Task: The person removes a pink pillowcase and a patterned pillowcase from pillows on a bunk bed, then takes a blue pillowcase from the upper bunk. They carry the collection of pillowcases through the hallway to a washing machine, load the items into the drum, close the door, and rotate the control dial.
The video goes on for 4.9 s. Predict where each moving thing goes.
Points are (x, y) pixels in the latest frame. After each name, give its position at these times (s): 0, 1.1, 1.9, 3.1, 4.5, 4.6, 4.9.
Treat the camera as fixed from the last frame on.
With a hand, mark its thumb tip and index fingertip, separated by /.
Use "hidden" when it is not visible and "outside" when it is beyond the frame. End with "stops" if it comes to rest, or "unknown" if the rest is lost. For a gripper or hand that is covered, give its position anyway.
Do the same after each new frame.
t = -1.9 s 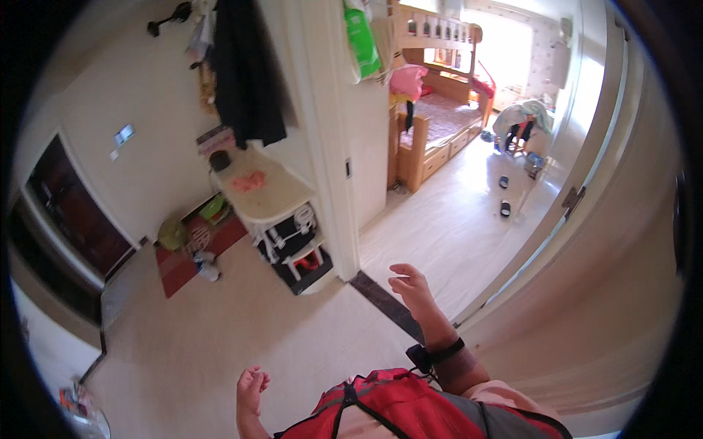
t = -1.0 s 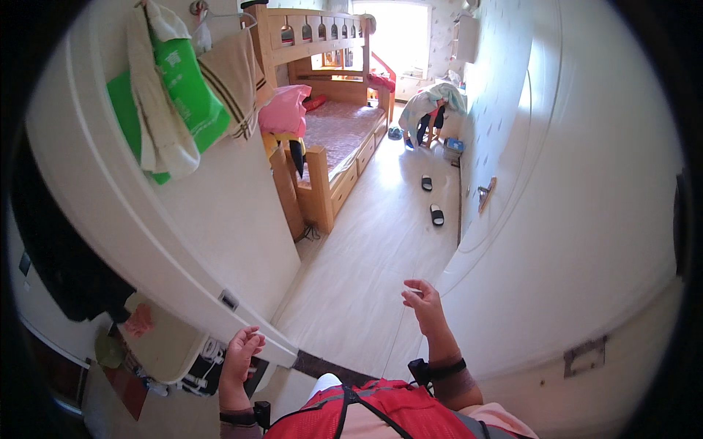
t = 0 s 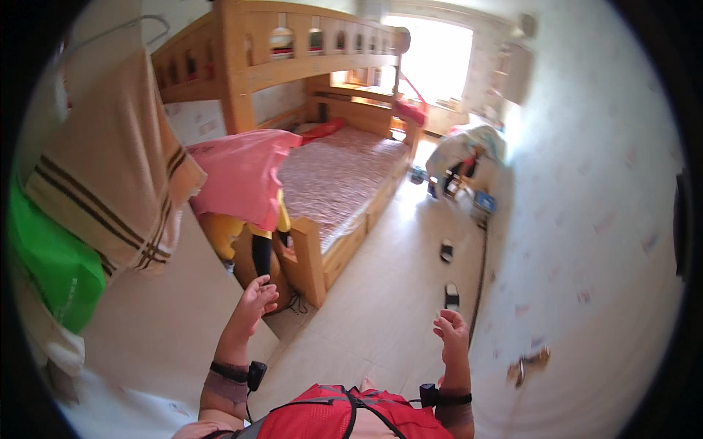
pink pillowcase: (239, 176) (234, 173) (305, 97) (367, 156) (356, 187) stops
left hand: (270, 288)/(268, 278) (194, 188)/(193, 189) (330, 164)/(333, 153) (353, 193)/(350, 171) (375, 207)/(376, 202) (374, 207)/(375, 202) (366, 197)/(364, 193)
right hand: (440, 320)/(442, 312) (347, 184)/(345, 179) (331, 148)/(319, 143) (393, 159)/(384, 159) (368, 162)/(356, 169) stops

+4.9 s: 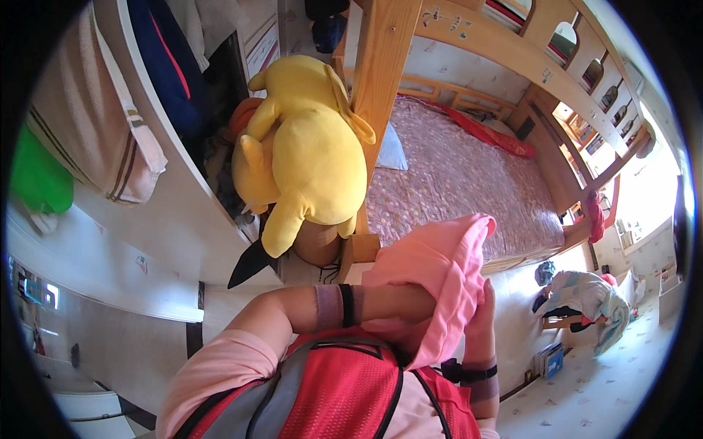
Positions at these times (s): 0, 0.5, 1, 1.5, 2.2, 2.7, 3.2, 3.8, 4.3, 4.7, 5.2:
pink pillowcase: (439, 280) (421, 276) (437, 286) (434, 279) (443, 300) (465, 286) (487, 319) (442, 311) (472, 299) (470, 298) (486, 285)
white plaid pillow: hidden hidden (392, 288) (364, 214) (382, 220) (390, 222) (423, 269) (404, 206) (400, 197) (379, 202) (389, 214)
left hand: (442, 306)/(449, 295) (432, 274)/(433, 267) (421, 286)/(431, 277) (403, 192)/(401, 187) (374, 155)/(391, 163) (400, 220)/(403, 190) (446, 295)/(460, 257) (439, 179)/(439, 163) (442, 160)/(439, 154) (431, 176)/(428, 172) (432, 164)/(433, 167)
right hand: (489, 279)/(464, 263) (460, 279)/(454, 274) (462, 293)/(456, 288) (444, 304)/(445, 281) (462, 312)/(466, 305) (506, 282)/(499, 268) (523, 313)/(515, 296) (498, 354)/(488, 355) (501, 324)/(502, 311) (503, 318)/(507, 307) (529, 315)/(528, 311)

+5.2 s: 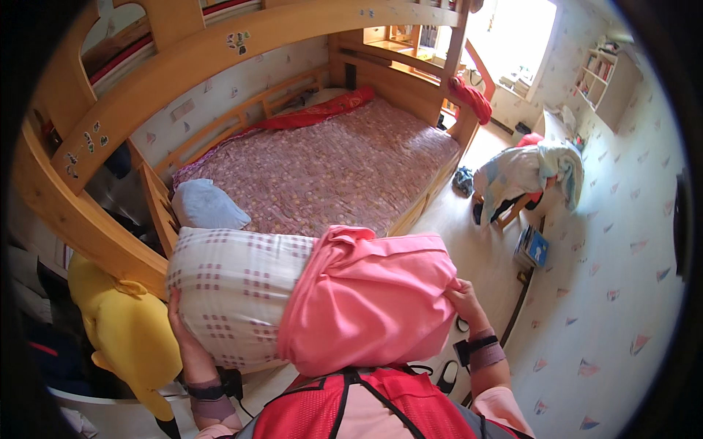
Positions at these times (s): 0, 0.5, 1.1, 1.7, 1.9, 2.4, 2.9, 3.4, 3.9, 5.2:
pink pillowcase: (368, 299) (407, 252) (440, 228) (441, 207) (429, 214) (376, 212) (337, 232) (342, 242) stops
white plaid pillow: (242, 294) (265, 265) (238, 285) (245, 270) (261, 208) (337, 187) (331, 192) stops
floral and light blue pillowcase: (209, 206) (209, 206) (209, 206) (209, 206) (209, 206) (209, 206) (209, 206) (209, 206) (208, 210) (266, 204)
left hand: (171, 291)/(188, 276) (173, 256)/(185, 245) (171, 332)/(177, 322) (233, 245)/(210, 257) (253, 177)/(231, 182) (343, 224)/(339, 220) (259, 262)/(261, 267) (221, 245)/(227, 249) (223, 243)/(224, 244) (310, 232)/(308, 223)
right hand: (444, 289)/(441, 286) (506, 233)/(500, 241) (515, 192)/(511, 191) (450, 203)/(446, 195) (457, 193)/(450, 192) (405, 185)/(402, 186) (341, 229)/(342, 221) (344, 250)/(343, 242) (343, 246)/(342, 241) (348, 221)/(343, 220)

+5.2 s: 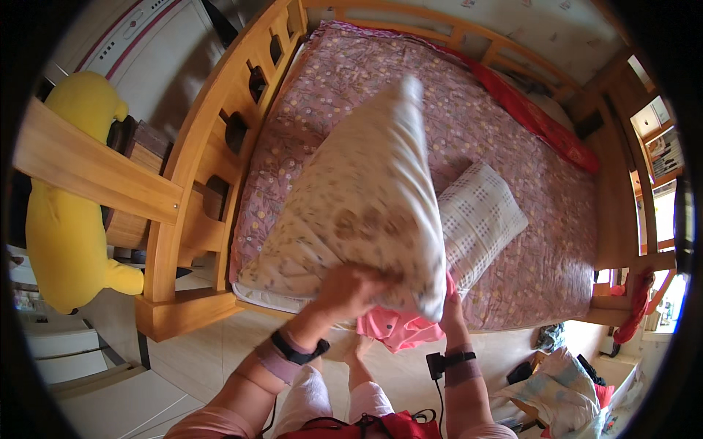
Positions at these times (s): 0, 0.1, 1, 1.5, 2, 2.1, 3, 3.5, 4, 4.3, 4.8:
pink pillowcase: (404, 326) (441, 302) (432, 309) (422, 311) (403, 313) stops
floral and light blue pillowcase: (357, 209) (372, 221) (385, 236) (372, 234) (268, 218) (254, 224) (295, 245) (302, 254) (280, 335) outside hidden
pink inner pillow: hidden hidden hidden hidden hidden hidden hidden hidden hidden (371, 297) (413, 334)
left hand: (375, 293)/(388, 281) (382, 315)/(394, 307) (393, 315)/(399, 287) (378, 266)/(376, 257) (231, 274)/(233, 268) (227, 273)/(228, 267) (357, 334)/(350, 317) (264, 282)/(270, 278) (320, 331)/(313, 307) (318, 340)/(315, 316) (325, 368)/(347, 326)
right hand: (438, 292)/(437, 283) (453, 299)/(453, 290) (443, 312)/(445, 301) (444, 313)/(445, 304) (435, 312)/(437, 303) (433, 312)/(434, 303) (350, 273)/(380, 224) (347, 302)/(344, 295) (353, 305)/(371, 294) (397, 290)/(402, 281) (482, 362)/(479, 333)

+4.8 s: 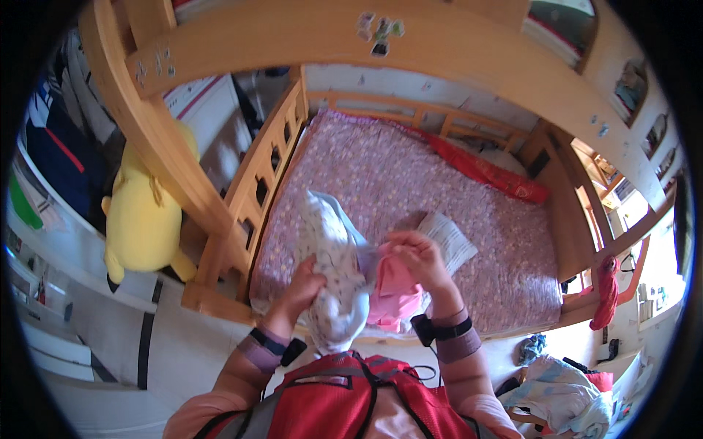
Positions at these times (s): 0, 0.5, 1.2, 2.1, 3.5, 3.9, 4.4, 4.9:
floral and light blue pillowcase: (333, 269) (364, 261) (350, 266) (357, 269) (343, 303) (359, 273) (351, 305) (342, 308)
pink inner pillow: (367, 261) (389, 286) (362, 290) (362, 286) (379, 289) (389, 275) (385, 271) (379, 262)
left hand: (327, 282)/(338, 259) (340, 270)/(354, 255) (342, 282)/(344, 258) (342, 271)/(351, 265) (339, 276)/(342, 263) (349, 321)/(349, 293) (346, 318)/(348, 279) (357, 281)/(356, 269)
right hand: (391, 253)/(387, 242) (388, 266)/(394, 252) (356, 264)/(356, 254) (362, 267)/(381, 259) (402, 289)/(405, 283) (410, 260)/(414, 256) (425, 252)/(419, 251) (376, 292)/(394, 249)

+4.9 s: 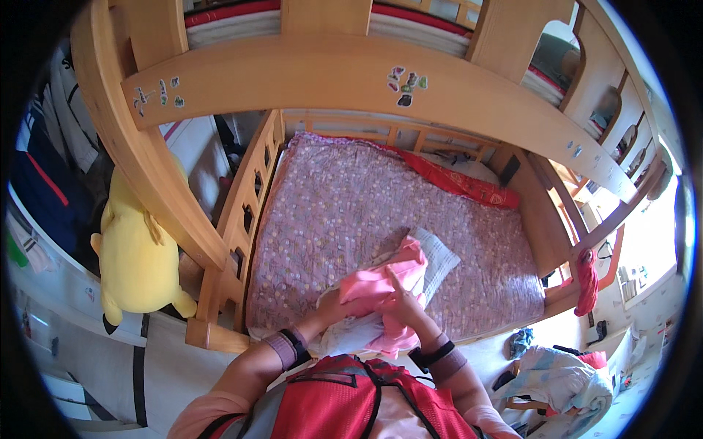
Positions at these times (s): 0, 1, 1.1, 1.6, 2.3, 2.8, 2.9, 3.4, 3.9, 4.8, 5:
floral and light blue pillowcase: (349, 329) (355, 263) (370, 260) (380, 278) (404, 288) (428, 297) (426, 301) (371, 252) (344, 277) (339, 260) (314, 273)
pink inner pillow: (379, 283) (435, 231) (470, 223) (503, 239) (555, 278) (584, 303) (583, 309) (459, 322) (459, 314) (458, 303) (474, 302)
left hand: (361, 303)/(357, 291) (280, 303)/(293, 306) (276, 293)/(287, 291) (242, 301)/(234, 296) (303, 314)/(302, 323) (376, 263)/(384, 269) (371, 248)/(380, 253) (279, 195)/(303, 191) (251, 224)/(289, 212) (158, 206)/(181, 191) (116, 218)/(133, 204)
right hand: (379, 311)/(391, 269) (454, 223)/(456, 203) (488, 215)/(486, 201) (566, 205)/(561, 192) unknown

